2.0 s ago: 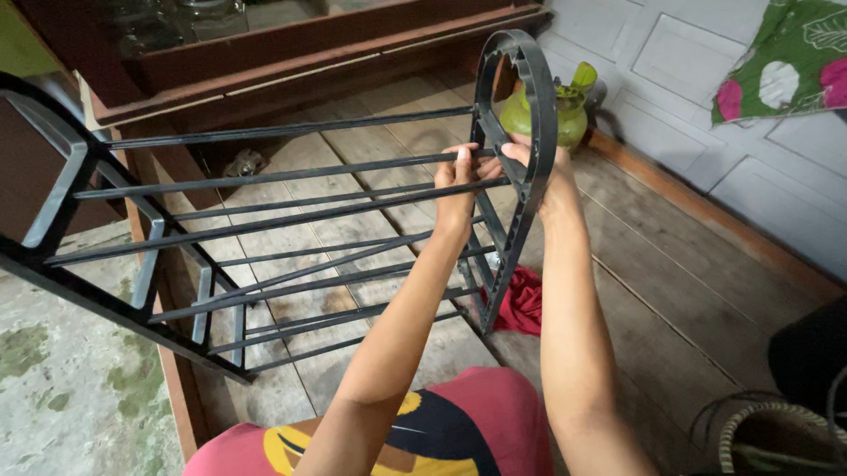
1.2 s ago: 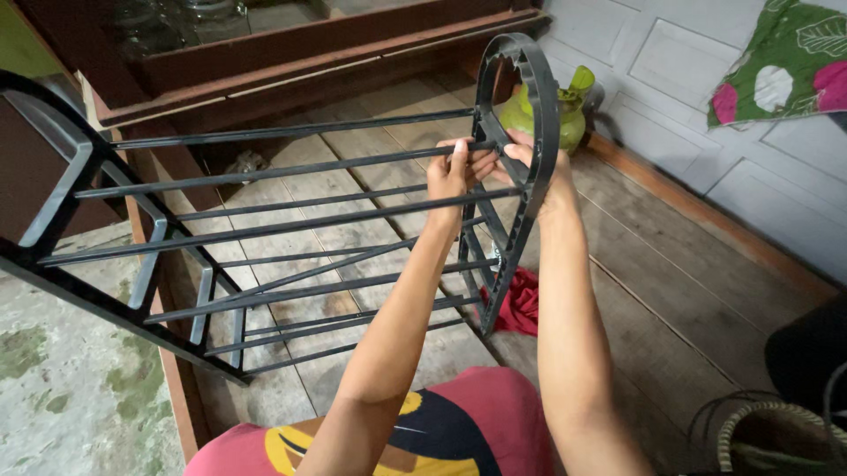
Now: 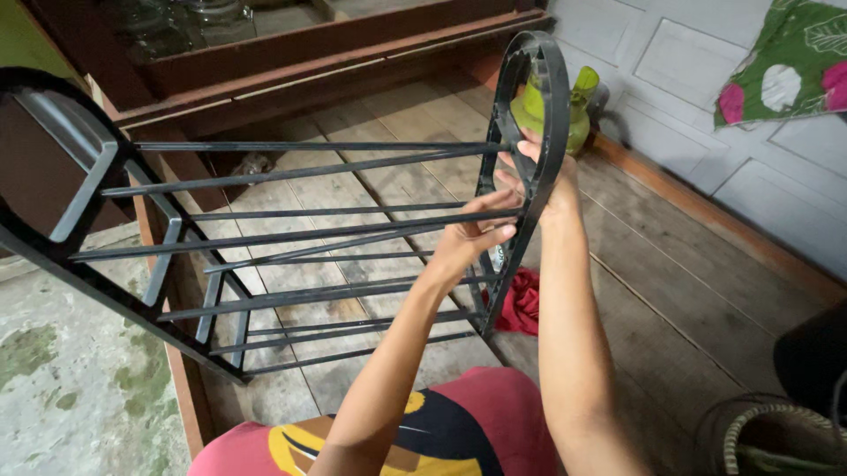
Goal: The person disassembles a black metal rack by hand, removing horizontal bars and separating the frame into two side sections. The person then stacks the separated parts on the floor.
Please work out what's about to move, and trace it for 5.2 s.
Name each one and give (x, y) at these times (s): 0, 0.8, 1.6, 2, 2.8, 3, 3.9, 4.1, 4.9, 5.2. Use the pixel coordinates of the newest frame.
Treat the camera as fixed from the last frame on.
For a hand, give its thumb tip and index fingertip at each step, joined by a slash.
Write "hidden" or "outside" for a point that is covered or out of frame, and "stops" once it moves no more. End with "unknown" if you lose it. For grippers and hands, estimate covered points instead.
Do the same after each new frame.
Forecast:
black arched rack side frame: (139, 249) (140, 254) (132, 263) (146, 262) (126, 279) (154, 287) (176, 289) (209, 317) (251, 427) (259, 432)
black arched rack side frame: (519, 196) (514, 193) (514, 193) (520, 191) (499, 185) (521, 189) (527, 127) (477, 119) (227, 220) (269, 219)
left hand: (507, 232)/(507, 197) (497, 195)/(505, 188) (498, 200)/(506, 190) (501, 219)/(501, 203) (263, 346)/(255, 332) (192, 347)/(141, 358) (241, 321)/(262, 330) (267, 337)/(290, 343) (215, 383)/(192, 377) outside/(41, 264)
right hand: (524, 148)/(525, 132) (519, 147)/(520, 133) (520, 149)/(516, 138) (541, 180)/(524, 177) (527, 249)/(519, 235) (514, 272)/(510, 264) (529, 131)/(543, 127) (453, 123)/(488, 111) (205, 298)/(233, 244) (288, 256)/(254, 237)

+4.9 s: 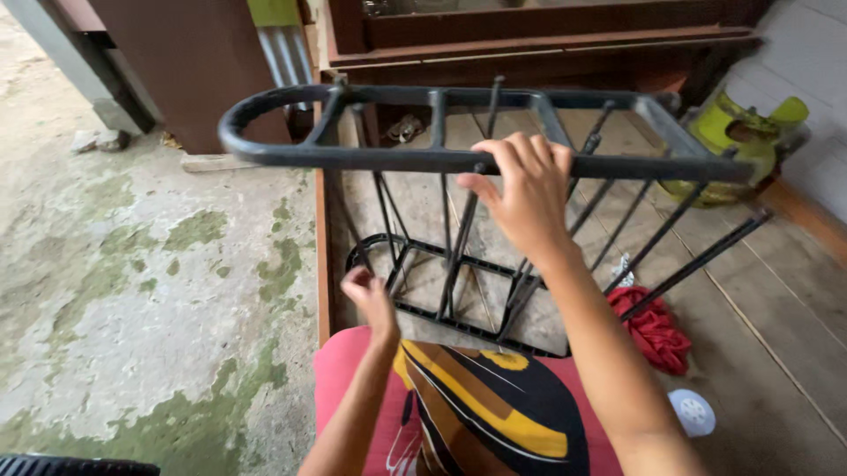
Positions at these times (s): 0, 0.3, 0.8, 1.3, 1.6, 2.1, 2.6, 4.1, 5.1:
black arched rack side frame: (450, 288) (447, 299) (449, 301) (453, 301) (456, 302) (456, 306) (455, 308) (452, 299) (453, 301)
black arched rack side frame: (490, 130) (510, 140) (514, 127) (518, 126) (516, 128) (518, 135) stops
left hand: (377, 278)/(361, 269) (310, 165)/(334, 141) (359, 142)/(353, 114) (367, 123)/(383, 106) (362, 109)/(368, 101) (345, 111)/(354, 99) (341, 111)/(351, 93) (363, 123)/(360, 106) (367, 130)/(380, 111)
right hand: (456, 182)/(481, 151) (509, 176)/(496, 151) (512, 176)/(500, 153) (509, 179)/(501, 156) (502, 184)/(497, 156) (503, 187)/(498, 160) (507, 187)/(499, 160) (548, 166)/(550, 159) (555, 173)/(547, 157)

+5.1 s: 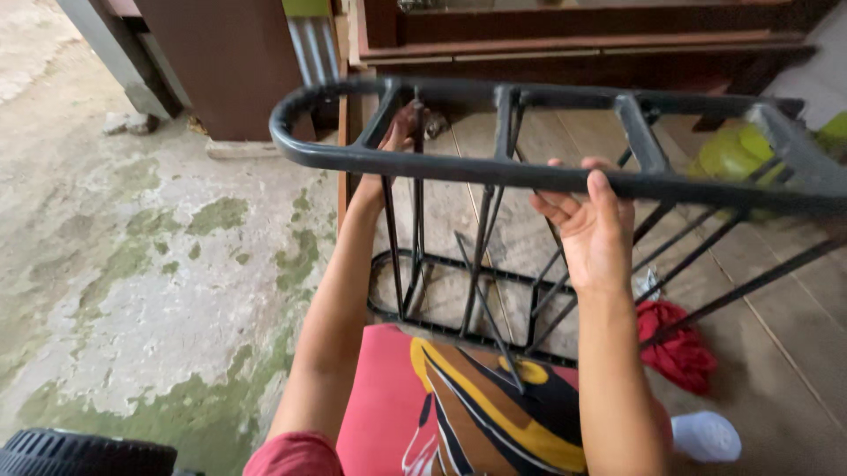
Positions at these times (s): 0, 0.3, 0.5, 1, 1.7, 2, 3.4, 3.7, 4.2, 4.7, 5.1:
black arched rack side frame: (474, 304) (476, 306) (476, 306) (476, 306) (478, 301) (477, 286) (444, 251) stops
black arched rack side frame: (562, 139) (573, 174) (581, 185) outside outside outside (582, 234) (601, 269) (597, 253) (600, 288) (584, 281)
pair of black rods: hidden (723, 279) (774, 286) (774, 286) (733, 288) (685, 281) (573, 224) (564, 223) (555, 218) (558, 218) (562, 214)
black rod: hidden hidden hidden hidden (691, 215) (684, 238) (563, 169) (561, 162) (560, 162) (557, 166) (560, 160)
black rod: hidden hidden hidden hidden (580, 231) (507, 240) (467, 176) (464, 172) (457, 169) (450, 172) (456, 167)
black rod: hidden hidden hidden hidden hidden (534, 212) (490, 173) (486, 164) (483, 162) (475, 171) (481, 165)
black rod: hidden hidden hidden hidden (580, 188) (565, 184) (522, 153) (517, 157) (510, 155) (505, 164) (509, 158)
left hand: (395, 122)/(408, 102) (390, 162)/(405, 160) (394, 209)/(399, 202) (374, 216)/(362, 194) (468, 255)/(465, 219) (446, 227)/(437, 199) (464, 254)/(460, 239) (460, 261)/(452, 253) (454, 272)/(446, 257) (451, 271)/(444, 261) (446, 270)/(443, 260)
right hand: (597, 178)/(589, 160) (581, 186)/(564, 167) (571, 183)/(557, 164) (797, 105)/(783, 65) outside outside (597, 237)/(588, 229) (614, 265)/(604, 256) (651, 260)/(624, 241) (568, 281)/(568, 278) (557, 316)/(562, 290)

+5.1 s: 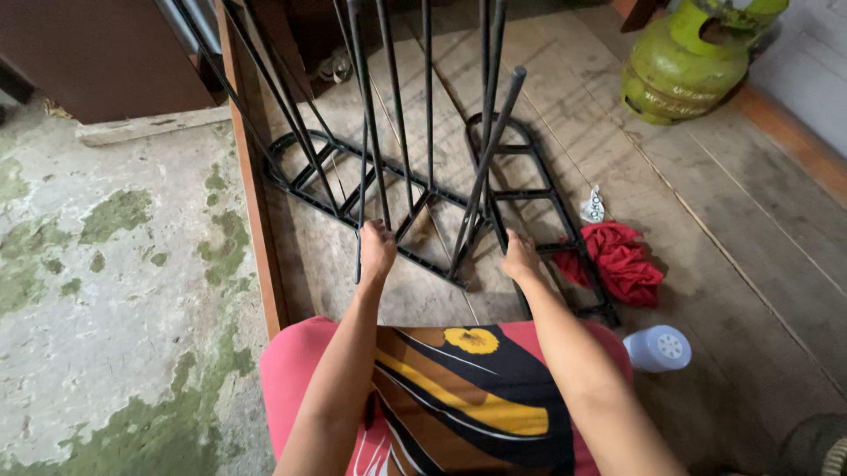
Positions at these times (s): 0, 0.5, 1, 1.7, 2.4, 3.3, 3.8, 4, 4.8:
black arched rack side frame: (373, 205) (366, 207) (365, 201) (365, 193) (363, 209) (357, 206) (357, 220) (350, 217) (351, 209)
pair of black rods: (486, 152) (472, 162) (514, 137) (465, 128) (453, 171) (473, 100) (494, 148) (495, 202) (498, 221)
black rod: (484, 86) (479, 81) (496, 92) (510, 99) (462, 103) (445, 118) (427, 151) (420, 153) (529, 124)
black rod: (371, 112) (363, 127) (373, 122) (372, 122) (344, 145) (317, 148) (290, 161) stops
black rod: (398, 106) (386, 105) (401, 108) (397, 106) (372, 109) (351, 115) (329, 128) stops
black rod: (429, 93) (417, 90) (431, 94) (423, 97) (411, 90) (396, 93) (382, 107) (376, 103) (382, 109)
left hand: (383, 231)/(378, 220) (425, 270)/(426, 249) (428, 280)/(431, 262) (422, 279)/(427, 261) (414, 283)/(406, 273) (427, 279)/(432, 263) (419, 283)/(420, 266) (433, 275)/(431, 255) (426, 271)/(445, 260)
right hand: (507, 256)/(508, 229) (432, 274)/(458, 230) (458, 219)/(459, 222) (431, 216)/(429, 219) (452, 247)/(460, 224) (449, 177)/(442, 187) (512, 201)/(524, 210) (506, 245)/(517, 236) (489, 182)/(484, 190)

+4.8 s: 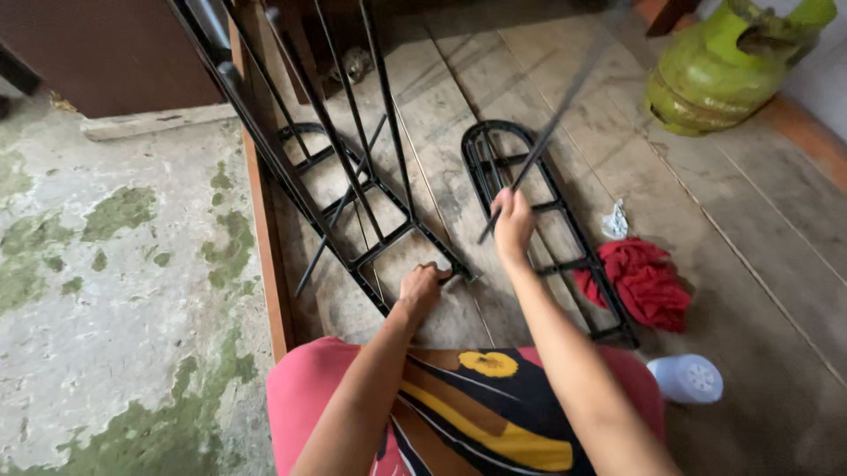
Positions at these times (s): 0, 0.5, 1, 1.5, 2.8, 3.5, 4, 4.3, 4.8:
black arched rack side frame: (355, 218) (355, 220) (353, 223) (368, 223) (378, 232) stops
black rod: (549, 132) (509, 214) (509, 215) (509, 215) hidden hidden hidden hidden hidden
black rod: (285, 165) (278, 172) (297, 153) (432, 102) (513, 211) hidden hidden hidden hidden
black rod: (328, 130) (330, 135) (340, 125) (456, 105) (406, 132) (394, 127) (507, 110) (436, 118) (399, 125)
black rod: (389, 112) (388, 119) (396, 109) (395, 88) (438, 115) (438, 115) (450, 122) (446, 117) (459, 113)
pair of black rods: hidden hidden hidden hidden (279, 131) (263, 136) (269, 146) (263, 137) (252, 141)
left hand: (433, 285)/(453, 274) (433, 276)/(436, 265) (344, 249)/(324, 239) (390, 236)/(374, 231) (380, 282)/(367, 272) (398, 288)/(405, 269) (398, 272)/(405, 264) (409, 279)/(414, 253) (402, 280)/(411, 259)
right hand: (503, 194)/(497, 202) (527, 263)/(540, 258) (436, 238)/(438, 219) (388, 247)/(384, 241) (533, 263)/(543, 252) (383, 233)/(393, 233) (460, 156)/(455, 164) (437, 213)/(443, 199) (432, 214)/(440, 211)

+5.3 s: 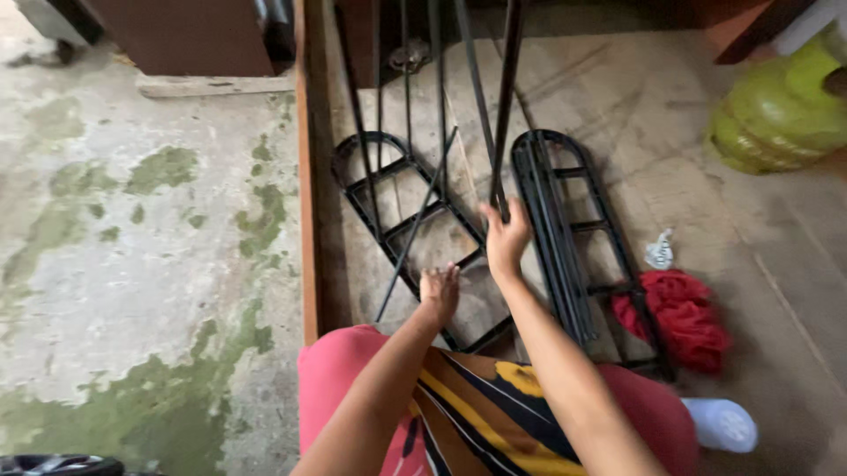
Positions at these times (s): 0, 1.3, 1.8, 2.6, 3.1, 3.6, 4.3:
black rod: (479, 106) (532, 209) (527, 192) stops
black rod: (506, 106) (557, 211) hidden hidden hidden hidden hidden
black rod: (417, 225) (417, 225) (414, 215) (486, 145) (554, 206) (534, 198) (534, 198)
pair of black rods: (357, 119) (353, 117) (353, 117) (353, 117) (353, 117) (361, 114) (426, 114)
left hand: (453, 283)/(458, 263) (443, 256)/(442, 245) (406, 259)/(394, 251) (506, 252)/(504, 234) (473, 240)/(471, 228) (385, 235)/(369, 219) (396, 252)/(371, 227)
right hand: (485, 203)/(498, 201) (565, 280)/(582, 261) (519, 266)/(528, 244) (506, 267)/(506, 236) (589, 276)/(596, 263) (537, 242)/(545, 223) (393, 169)/(398, 173)

